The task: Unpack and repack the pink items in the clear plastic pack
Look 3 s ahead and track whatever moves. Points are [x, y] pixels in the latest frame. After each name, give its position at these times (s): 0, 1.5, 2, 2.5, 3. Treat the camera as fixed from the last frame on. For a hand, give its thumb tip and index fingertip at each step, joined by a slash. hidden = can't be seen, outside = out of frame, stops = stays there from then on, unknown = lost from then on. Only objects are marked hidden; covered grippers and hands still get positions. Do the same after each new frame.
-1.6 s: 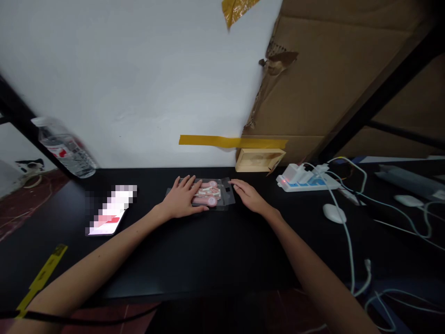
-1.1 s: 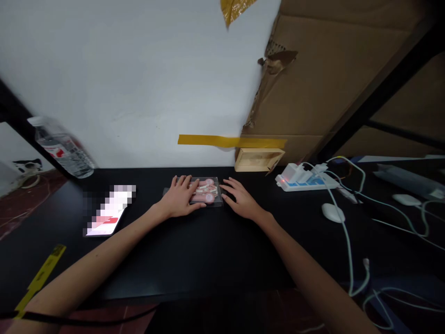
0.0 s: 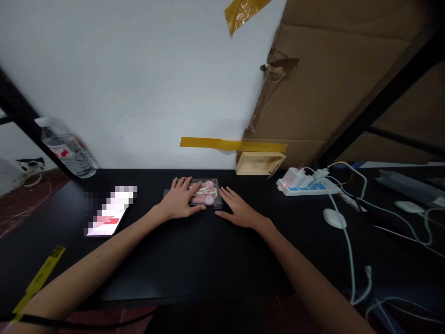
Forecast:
clear plastic box: [195, 194] [213, 197] stops
pink jump rope bundle: [200, 193] [209, 198] stops
left hand: [204, 208]/[202, 183] [193, 196]/[202, 181] [194, 202]/[197, 185] stops
right hand: [216, 214]/[217, 190] [227, 197]/[221, 185] stops

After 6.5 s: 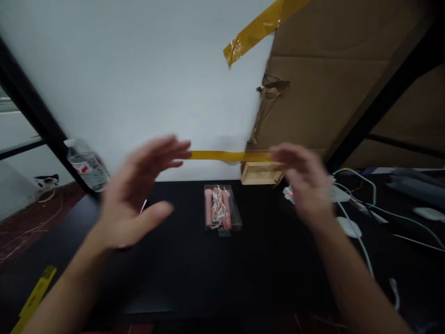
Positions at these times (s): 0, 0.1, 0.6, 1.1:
left hand: [175, 204]/[168, 145] [197, 192]/[198, 175] [202, 208]/[204, 196] [203, 211]/[205, 198]
right hand: [274, 173]/[271, 155] [244, 186]/[241, 175] [232, 207]/[226, 192] [233, 208]/[227, 192]

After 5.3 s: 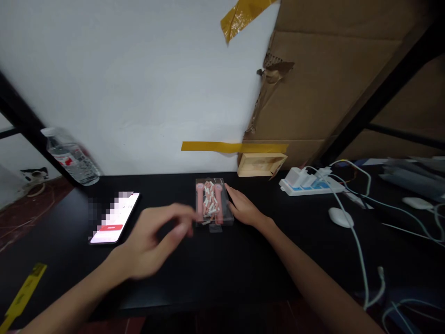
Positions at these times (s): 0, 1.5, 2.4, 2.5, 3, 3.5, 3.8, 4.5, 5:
clear plastic box: [213, 202] [200, 203] [197, 201] [198, 200] [197, 202] [198, 202] [197, 200] [195, 198] [197, 191]
pink jump rope bundle: [209, 202] [204, 202] [201, 200] [201, 199] [202, 202] [204, 203] [211, 200] [215, 197] [232, 194]
left hand: [189, 214]/[195, 205] [204, 221]/[204, 189] [203, 222]/[205, 189] [203, 222]/[205, 188] [203, 222]/[205, 189] [204, 223]/[205, 188] [202, 219]/[203, 187] [197, 217]/[199, 185] [197, 205]/[195, 182]
right hand: [228, 201]/[223, 184] [223, 227]/[219, 196] [223, 201]/[224, 182] [219, 206]/[218, 191] [216, 207]/[214, 200] [220, 205]/[218, 202] [232, 200]/[230, 200] [224, 216]/[215, 190] [238, 208]/[231, 189]

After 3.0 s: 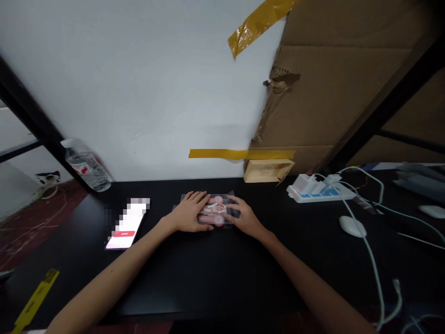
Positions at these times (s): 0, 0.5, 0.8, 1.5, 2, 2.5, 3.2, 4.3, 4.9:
clear plastic box: [206, 211] [207, 210] [206, 208] [204, 206] [205, 198] [209, 188] [211, 184] stops
pink jump rope bundle: [211, 211] [213, 211] [220, 208] [223, 206] [240, 202] [247, 210] [218, 211] stops
left hand: [212, 230]/[213, 197] [212, 231]/[213, 196] [210, 227]/[211, 194] [206, 224]/[206, 192] [205, 212]/[203, 189] [194, 194]/[196, 189] [211, 221]/[211, 199] stops
right hand: [224, 214]/[222, 207] [228, 212]/[226, 209] [240, 207]/[237, 207] [232, 223]/[223, 197] [246, 215]/[238, 196] [255, 221]/[246, 204] [222, 226]/[221, 195] [230, 226]/[227, 193] [228, 226]/[226, 194]

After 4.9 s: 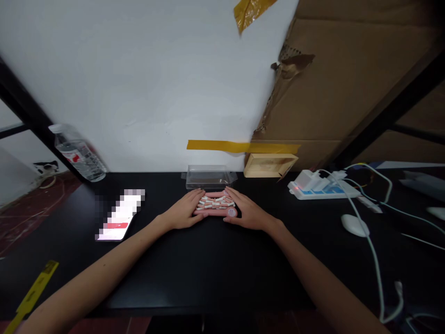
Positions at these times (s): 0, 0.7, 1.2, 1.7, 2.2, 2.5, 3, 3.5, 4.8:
left hand: [206, 215]/[207, 193] [206, 215]/[205, 191] [215, 216]/[215, 195] [211, 207]/[214, 193] [224, 209]/[230, 208] [220, 198]/[229, 208] [219, 201]/[232, 211] stops
right hand: [224, 221]/[224, 188] [224, 221]/[224, 187] [226, 211]/[222, 189] [224, 207]/[222, 181] [222, 168]/[199, 164] [217, 174]/[206, 171] [218, 170]/[200, 177] [224, 164]/[201, 177] [223, 162]/[201, 176]

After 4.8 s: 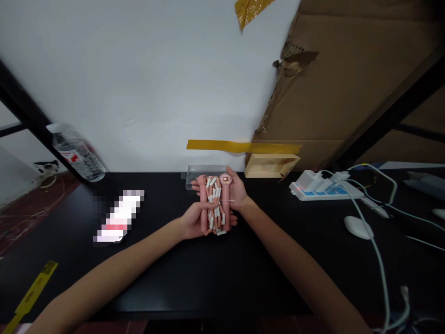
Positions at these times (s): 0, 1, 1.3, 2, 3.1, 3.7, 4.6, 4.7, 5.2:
clear plastic box: [209, 177] [209, 177] [209, 177] [209, 177] [209, 177] [209, 177] [209, 178] [201, 184] [196, 188]
pink jump rope bundle: [215, 203] [213, 203] [209, 192] [216, 207] [213, 208] [211, 208] [217, 211] [224, 212] [238, 208]
left hand: [218, 205]/[233, 212] [212, 200]/[228, 208] [216, 204]/[217, 202] [218, 219]/[213, 198] [205, 215]/[205, 194] [201, 211]/[193, 192] [197, 194]/[197, 178] [192, 190]/[190, 178] [198, 196]/[195, 175]

